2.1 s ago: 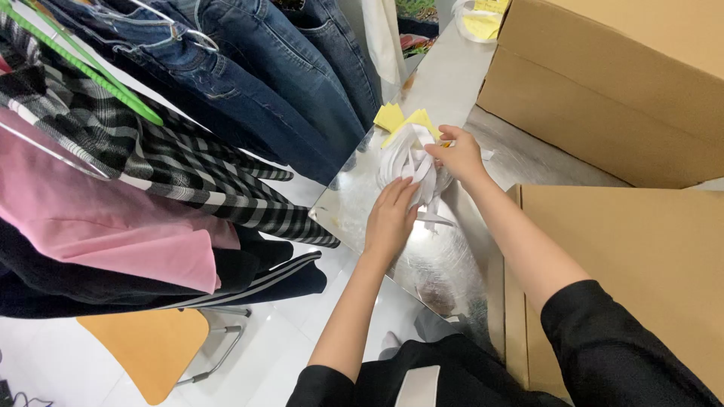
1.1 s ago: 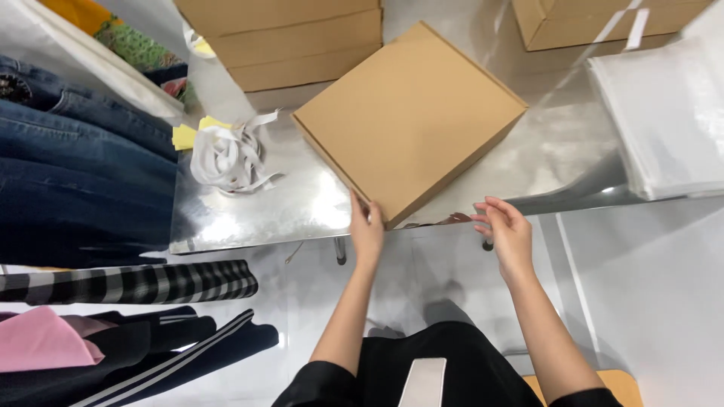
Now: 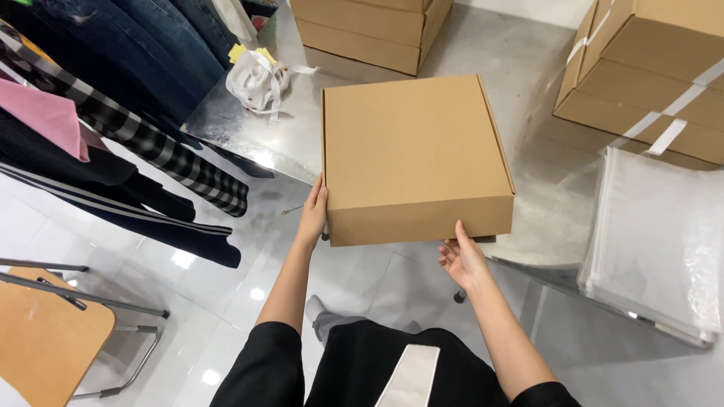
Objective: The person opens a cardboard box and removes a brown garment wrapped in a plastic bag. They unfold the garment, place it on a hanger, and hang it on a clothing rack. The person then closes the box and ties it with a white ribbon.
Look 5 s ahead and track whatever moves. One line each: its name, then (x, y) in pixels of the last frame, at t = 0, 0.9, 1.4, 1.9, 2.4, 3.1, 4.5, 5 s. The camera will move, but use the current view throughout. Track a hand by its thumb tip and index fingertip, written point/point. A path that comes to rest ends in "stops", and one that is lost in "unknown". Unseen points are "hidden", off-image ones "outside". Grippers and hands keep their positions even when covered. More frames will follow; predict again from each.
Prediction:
flat cardboard box with hinged lid: (416, 161) (422, 125) (415, 108) (418, 139) stops
clear plastic zip bag: hidden (409, 139) (409, 139) (409, 139) (408, 139) (416, 108) (414, 197) (416, 198)
left hand: (322, 186)/(321, 172) (331, 174)/(323, 155) (329, 169)/(323, 153) (352, 176)/(356, 136) (341, 158)/(364, 127) (337, 100)/(324, 76) (329, 249)/(325, 251) (429, 286)/(427, 278)
right hand: (457, 219)/(456, 235) (491, 42)/(487, 40) (409, 51)/(421, 47) (438, 171)/(464, 140) (471, 174)/(467, 164) (494, 116)/(503, 97) (503, 270)/(499, 262) (505, 287)/(502, 291)

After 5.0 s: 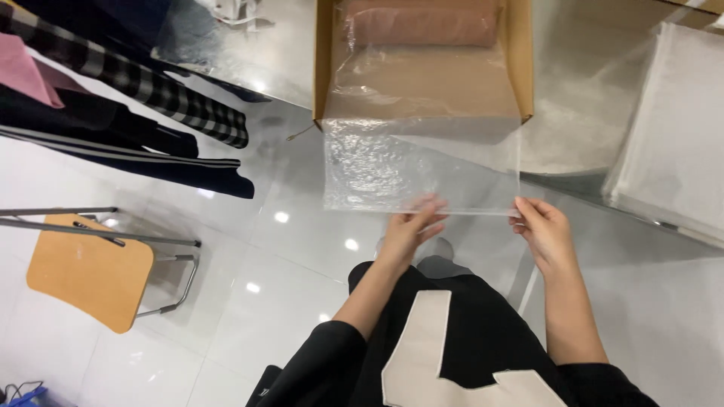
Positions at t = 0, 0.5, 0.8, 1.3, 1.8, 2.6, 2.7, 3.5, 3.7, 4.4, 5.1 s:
clear plastic zip bag: (422, 107) (421, 112) (423, 114) (423, 117) (425, 119) (423, 113) (425, 110) (409, 96) (437, 107) (461, 94) (502, 78)
brown long-sleeved shirt: (421, 23) (421, 23) (421, 23) (421, 23) (421, 23) (421, 23) (421, 23) (421, 23) (421, 23) (441, 20) outside
left hand: (436, 204)/(434, 195) (515, 227)/(505, 212) (516, 227)/(507, 215) (509, 225)/(503, 220) (379, 203)/(382, 202) (367, 130)/(361, 130) (360, 106)/(357, 106) (367, 70)/(377, 56) (353, 45)/(360, 20) outside outside
right hand: (518, 199)/(515, 203) (515, 203)/(512, 210) (514, 203)/(510, 210) (516, 206)/(513, 214) (524, 208)/(522, 213) (479, 177)/(485, 179) (405, 194)/(419, 163) (381, 76)/(395, 67) (418, 35)/(426, 32) outside/(454, 11) outside

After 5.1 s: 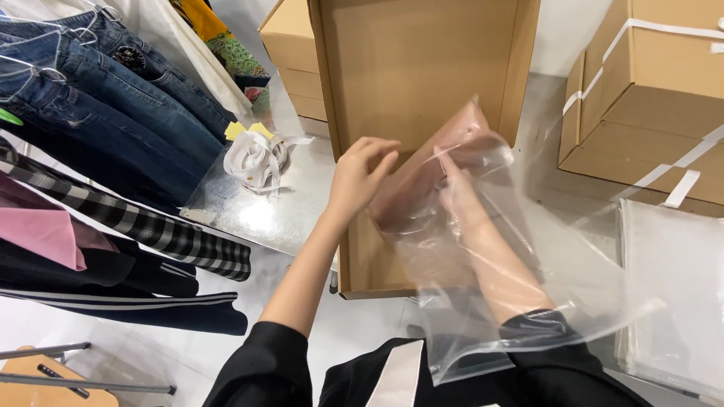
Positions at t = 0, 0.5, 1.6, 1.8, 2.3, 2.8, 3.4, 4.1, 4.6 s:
clear plastic zip bag: (498, 249) (517, 230) (463, 154) (429, 157) (404, 166) (222, 339) stops
brown long-sleeved shirt: (430, 167) (426, 163) (462, 148) (499, 150) (662, 170) (521, 182) (319, 255) (238, 385) outside
left hand: (395, 155)/(399, 143) (405, 151)/(406, 142) (298, 148)/(300, 151) (287, 147)/(290, 150) (294, 141)/(298, 146) (425, 172)/(415, 159) (348, 287)/(303, 245) (237, 358)/(260, 329) (207, 388)/(242, 359)
right hand: (428, 144)/(443, 154) (406, 145)/(435, 136) (491, 145)/(489, 138) (547, 144)/(533, 141) (681, 144)/(705, 166) (519, 137)/(536, 131) (336, 248)/(337, 190) (271, 363)/(290, 352) (279, 392)/(282, 377)

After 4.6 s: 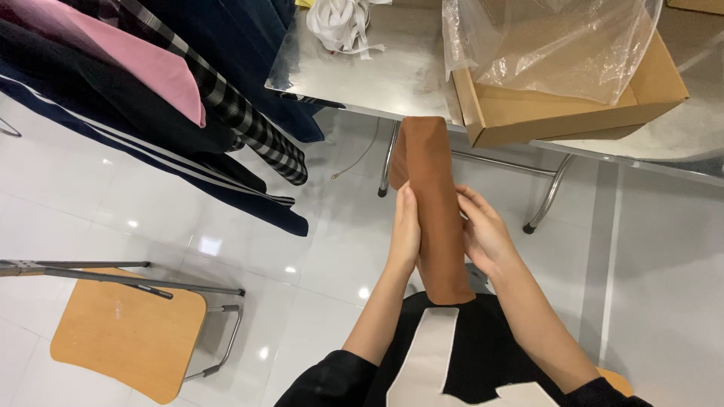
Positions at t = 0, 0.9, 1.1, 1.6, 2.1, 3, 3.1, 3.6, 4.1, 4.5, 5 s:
brown long-sleeved shirt: (436, 210) (452, 224) (452, 224) (457, 209) (448, 218) (482, 203) (487, 204) (477, 205) (457, 198) (450, 193) (414, 204)
left hand: (407, 183)/(416, 172) (454, 177)/(434, 171) (447, 164)/(440, 171) (484, 193)/(458, 175) (445, 184)/(443, 186) (467, 147)/(494, 157) (467, 146)/(505, 158) (515, 209)/(487, 165) (463, 195)/(461, 186) (374, 150)/(374, 148) (313, 173)/(310, 173)
right hand: (458, 196)/(453, 188) (456, 202)/(452, 200) (438, 198)/(454, 201) (465, 186)/(466, 184) (459, 202)/(451, 185) (474, 201)/(484, 178) (475, 200)/(488, 175) (499, 169)/(495, 153) (457, 197)/(472, 157) (528, 155)/(529, 133) (501, 95)/(504, 86)

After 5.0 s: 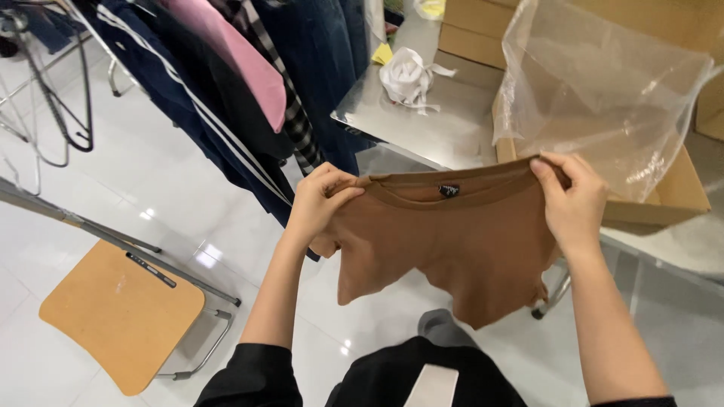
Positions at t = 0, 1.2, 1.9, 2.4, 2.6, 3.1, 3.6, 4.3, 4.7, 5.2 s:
brown long-sleeved shirt: (441, 237) (206, 169) (146, 210) (150, 207) (178, 205) (301, 206) (389, 237) (379, 243) (400, 218) (410, 230)
black plastic hanger: hidden (6, 37) (35, 51) (21, 17) (81, 33) (464, 119) (599, 189) (460, 214) (493, 198) (507, 195)
left hand: (360, 189)/(358, 189) (155, 145)/(154, 142) (134, 160)/(141, 160) (148, 163)/(159, 166) (181, 155)/(193, 155) (317, 138)/(325, 146) (430, 171)/(428, 183) (381, 141)/(390, 144) (339, 134)/(345, 135) (336, 135)/(342, 135)
right hand: (536, 162)/(539, 156) (209, 122)/(194, 115) outside outside outside (544, 109)/(524, 142) (602, 156)/(606, 194) (503, 194)/(497, 212) (543, 189)/(532, 207) (560, 170)/(556, 208)

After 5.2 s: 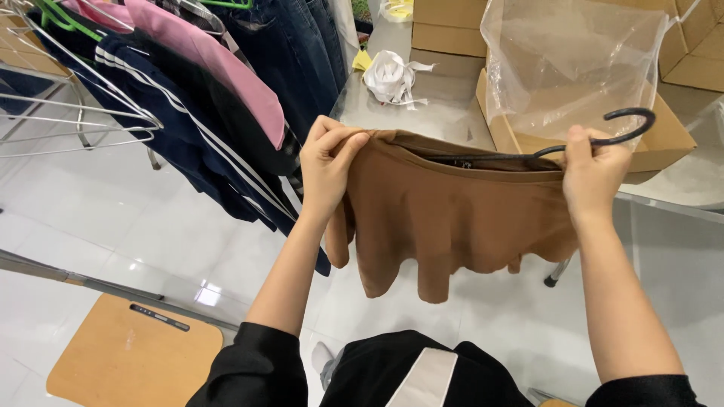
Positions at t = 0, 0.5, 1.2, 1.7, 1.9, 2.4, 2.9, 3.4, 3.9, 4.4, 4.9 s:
brown long-sleeved shirt: (447, 215) (462, 238) (427, 239) (336, 225) (311, 213) (297, 195) (226, 148) (198, 164) (189, 147) stops
black plastic hanger: (532, 164) (499, 177) (377, 176) (243, 164) (224, 132) (174, 109) (78, 35) (61, 39) (66, 46) (66, 46) hidden
left hand: (362, 133)/(368, 133) (416, 171)/(414, 170) (333, 172)/(331, 177) (203, 172)/(213, 164) (157, 145)/(161, 132) (128, 112)/(133, 111) (132, 111)/(136, 106) (143, 116)/(145, 109) (148, 125)/(143, 115) (226, 165)/(243, 169) (422, 215)/(429, 218)
right hand: (577, 130)/(583, 167) (510, 147)/(506, 132) (385, 170)/(369, 136) (308, 180)/(335, 179) (275, 156)/(300, 161) (214, 131)/(231, 137) (132, 72)/(136, 73) (110, 89)/(115, 71) (94, 119)/(77, 108) (226, 164)/(232, 160) (484, 218)/(483, 212)

